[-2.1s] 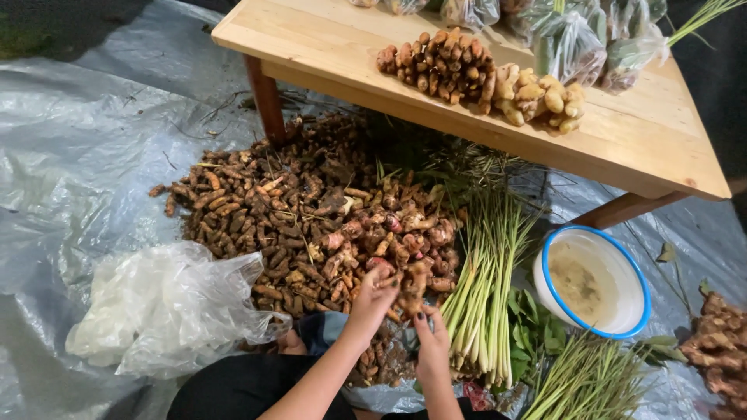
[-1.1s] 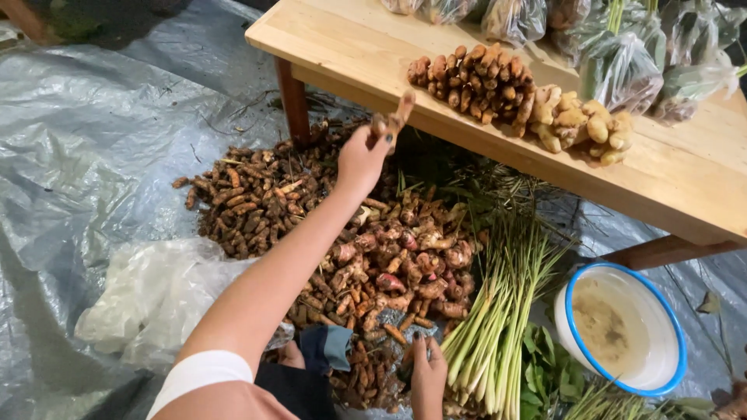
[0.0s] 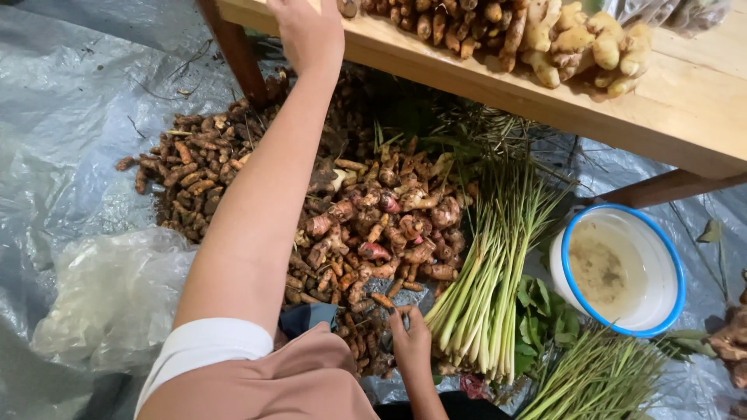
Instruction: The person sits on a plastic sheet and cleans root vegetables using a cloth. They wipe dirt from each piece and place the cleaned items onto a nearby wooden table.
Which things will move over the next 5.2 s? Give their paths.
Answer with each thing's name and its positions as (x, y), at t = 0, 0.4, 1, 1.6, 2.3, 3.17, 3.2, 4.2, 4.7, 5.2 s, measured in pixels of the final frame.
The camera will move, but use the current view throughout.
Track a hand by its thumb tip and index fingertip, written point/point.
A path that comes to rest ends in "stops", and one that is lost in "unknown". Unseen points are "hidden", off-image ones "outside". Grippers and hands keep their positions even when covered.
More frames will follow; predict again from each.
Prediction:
knobby galangal root with a pointed shoot: (348, 7) hidden hidden hidden hidden (327, 19) stops
long branched galangal root: (373, 273) (373, 273) (374, 270) (390, 296) (391, 335) (368, 299) (369, 299) (377, 324) (359, 328) (356, 294)
small gray-blue wiping cloth: hidden (396, 322) (383, 295) (413, 330) (412, 288) (367, 336) (370, 335) (415, 307) (370, 311) (363, 338)
left hand: outside (363, 211)/(353, 223) (348, 302)/(353, 291) (381, 317)/(381, 292) (399, 354)/(398, 321) (353, 277)/(356, 269) (357, 278)/(358, 271) (375, 296)/(374, 307) (362, 284)/(366, 289) (339, 275)/(355, 281)
right hand: (394, 312)/(394, 322) (393, 317)/(397, 321) (391, 269)/(398, 281) (427, 308)/(420, 306) (412, 293)/(405, 299) (365, 345)/(354, 327) (377, 343)/(367, 324) (421, 313)/(432, 288) (375, 332)/(369, 319) (348, 345)/(363, 328)

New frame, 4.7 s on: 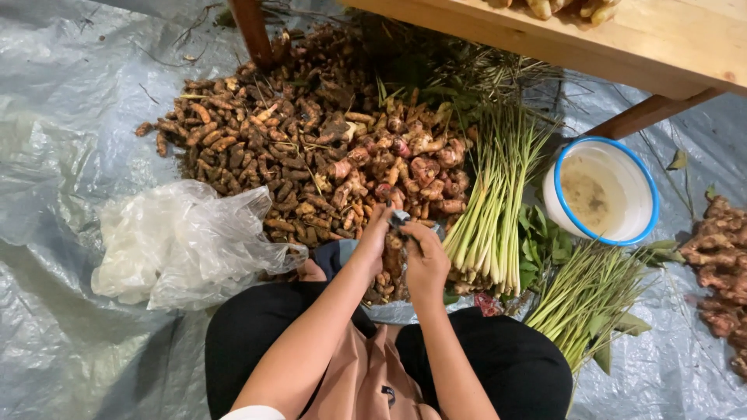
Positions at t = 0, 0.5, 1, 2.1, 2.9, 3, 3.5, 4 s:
long branched galangal root: (392, 243) (381, 225) (396, 222) (392, 229) (391, 232) (396, 234) (396, 239) (397, 242)
small gray-blue wiping cloth: (403, 223) (396, 249) (422, 237) (405, 235) (405, 226) hidden hidden hidden
left hand: (393, 203)/(393, 212) (365, 207)/(377, 216) (378, 200)/(369, 208) (378, 195)/(388, 210) (400, 226)/(398, 237) (407, 233)/(402, 242) (376, 192)/(380, 214) (368, 196)/(374, 203)
right hand: (409, 239)/(405, 227) (386, 254)/(397, 240) (419, 242)/(419, 233) (394, 236)/(394, 230) (397, 231)/(394, 239) (398, 230)/(395, 236) (415, 245)/(406, 238) (429, 241)/(410, 254)

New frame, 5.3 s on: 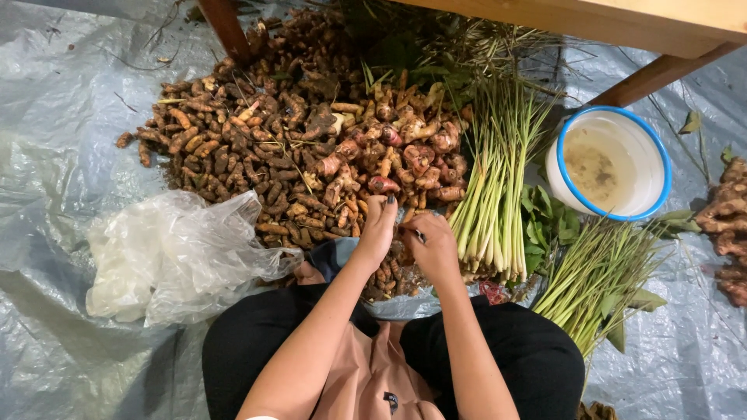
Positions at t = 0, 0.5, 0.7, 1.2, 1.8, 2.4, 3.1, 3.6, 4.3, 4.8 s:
long branched galangal root: (400, 241) (403, 242) (406, 252) (389, 253) (379, 249) (387, 255) (384, 257) (392, 254) (417, 233) (431, 234)
small gray-blue wiping cloth: (418, 231) (429, 226) (439, 228) (398, 220) (393, 243) (391, 249) (390, 255) (411, 238) (438, 215) (459, 221)
left hand: (386, 200)/(393, 207) (391, 199)/(398, 213) (386, 198)/(393, 210) (394, 185)/(399, 199) (357, 192)/(368, 214) (362, 201)/(370, 208) (372, 200)/(380, 216) (379, 204)/(389, 215) (422, 217)/(414, 226) (414, 225)/(418, 245)
right hand: (402, 232)/(403, 230) (424, 224)/(421, 226) (436, 225)/(440, 223) (402, 226)/(399, 203) (389, 256)/(394, 227) (408, 247)/(398, 245) (389, 256)/(385, 244) (407, 238)/(403, 237) (439, 216)/(429, 221) (471, 203)/(454, 205)

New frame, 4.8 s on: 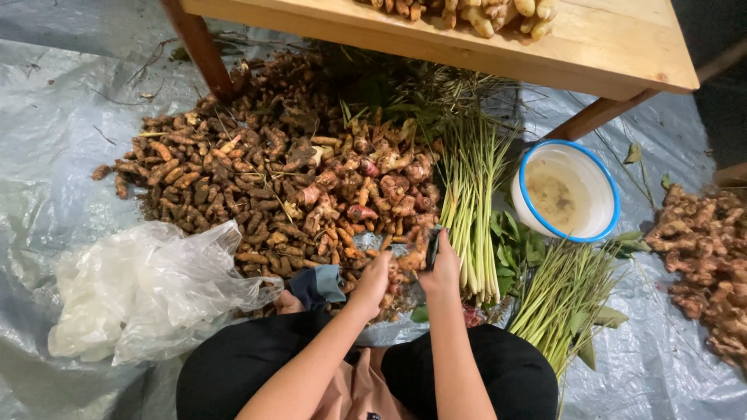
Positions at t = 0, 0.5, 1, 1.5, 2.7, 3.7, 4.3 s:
long branched galangal root: (407, 259) (408, 258) (399, 254) (377, 241) (381, 262) (346, 238) (359, 243)
small gray-blue wiping cloth: (433, 246) (431, 228) (413, 242) (384, 261) (392, 244) (371, 289) hidden
left hand: (391, 251)/(396, 270) (415, 262)/(408, 265) (391, 235)/(386, 241) (374, 223)/(376, 233) (373, 233)/(374, 233) (321, 225)/(327, 225) (361, 222)/(350, 224)
right hand: (444, 229)/(428, 231) (428, 223)/(422, 231) (413, 244)/(418, 234) (392, 261)/(391, 256) (395, 251)/(392, 243) (382, 286)/(373, 273) (367, 269)/(363, 252)

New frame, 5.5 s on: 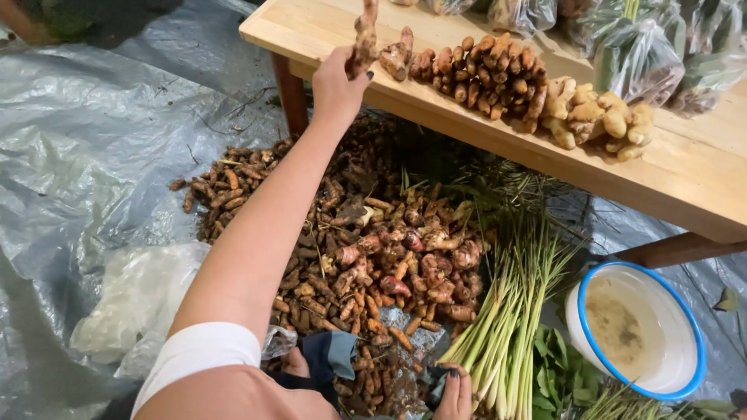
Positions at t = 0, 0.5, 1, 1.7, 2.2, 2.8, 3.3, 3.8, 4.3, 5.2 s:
short reddish galangal root: (458, 313) (458, 313) (458, 313) (458, 313) (440, 310) (424, 325) (411, 326) (421, 353) (410, 345) (418, 344)
small gray-blue wiping cloth: (437, 383) (436, 389) (433, 388) (423, 365) (430, 361) (437, 357) (439, 342) (442, 332) (423, 352) (435, 349)
left hand: (366, 79)/(358, 57) (368, 56)/(364, 50) unknown
right hand: (456, 373)/(441, 371) (449, 373)/(434, 373) (450, 368)/(435, 364) (426, 355)/(420, 367) (432, 321)/(449, 315) (448, 332)/(447, 321) (437, 356)/(454, 333) (444, 336)/(445, 325) (428, 350)/(440, 344) (437, 346)/(443, 347)

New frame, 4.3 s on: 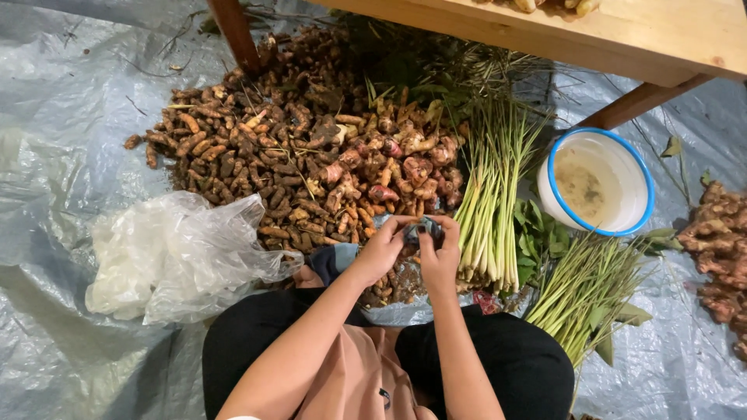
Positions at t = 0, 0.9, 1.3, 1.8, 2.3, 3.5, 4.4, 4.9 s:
short reddish galangal root: (411, 232) (418, 230) (416, 225) (397, 223) (389, 221) (387, 226) (387, 219) (413, 229)
small gray-blue wiping cloth: (425, 231) (433, 231) (447, 231) (432, 222) (403, 211) (421, 207) (398, 218) (426, 213)
left hand: (406, 235)/(416, 221) (412, 242)/(417, 235) (404, 229)/(413, 213) (397, 217)/(398, 214) (383, 209)/(394, 206) (397, 213)/(395, 215) (383, 190)/(395, 204) (407, 219)/(412, 208)
right hand: (429, 229)/(438, 221) (435, 228)/(440, 229) (453, 223)/(452, 221) (431, 229)/(438, 226) (404, 223)/(400, 228) (429, 232)/(436, 207) (406, 221)/(408, 208) (427, 220)/(425, 219)

